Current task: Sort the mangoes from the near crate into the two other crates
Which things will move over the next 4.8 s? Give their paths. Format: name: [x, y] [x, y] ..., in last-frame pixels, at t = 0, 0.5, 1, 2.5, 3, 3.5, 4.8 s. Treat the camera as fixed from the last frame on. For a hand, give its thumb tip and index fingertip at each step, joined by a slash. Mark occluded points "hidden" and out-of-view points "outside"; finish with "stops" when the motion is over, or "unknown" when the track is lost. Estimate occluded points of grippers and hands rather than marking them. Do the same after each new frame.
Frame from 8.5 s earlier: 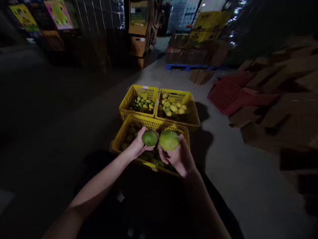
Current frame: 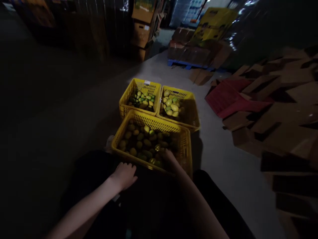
large yellow-green mango: hidden hidden [170, 141] [162, 146] [165, 148] [183, 142] [171, 146]
small yellow mango: hidden hidden hidden [146, 135] [154, 131] [164, 136] [158, 139]
left hand: [137, 176]/[134, 170] [133, 170]/[130, 165] [137, 172]/[133, 165] [146, 127]/[146, 131] [160, 138]/[156, 123] [170, 147]/[165, 127] [157, 126]/[161, 141]

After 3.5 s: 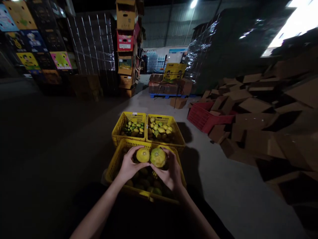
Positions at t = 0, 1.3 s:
large yellow-green mango: [158, 157] [154, 165]
left hand: [149, 163]/[143, 148] [140, 149]/[146, 162]
right hand: [154, 164]/[163, 151] [155, 155]/[150, 161]

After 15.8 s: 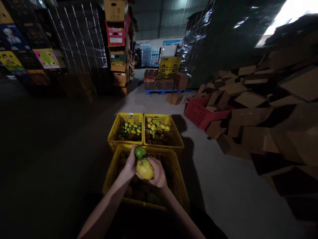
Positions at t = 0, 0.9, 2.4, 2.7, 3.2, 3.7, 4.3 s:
large yellow mango: [145, 169] [161, 157] [158, 157] [157, 156] [158, 154] [155, 153] [158, 156]
small dark green mango: hidden [146, 152] [141, 151] [143, 150] [144, 148] [142, 147] [144, 149]
right hand: [139, 174]/[145, 158] [153, 159]/[164, 148] [163, 149]/[155, 154] [152, 156]/[159, 149] [156, 157]/[161, 147] [162, 153]/[159, 149] [160, 153]/[155, 151]

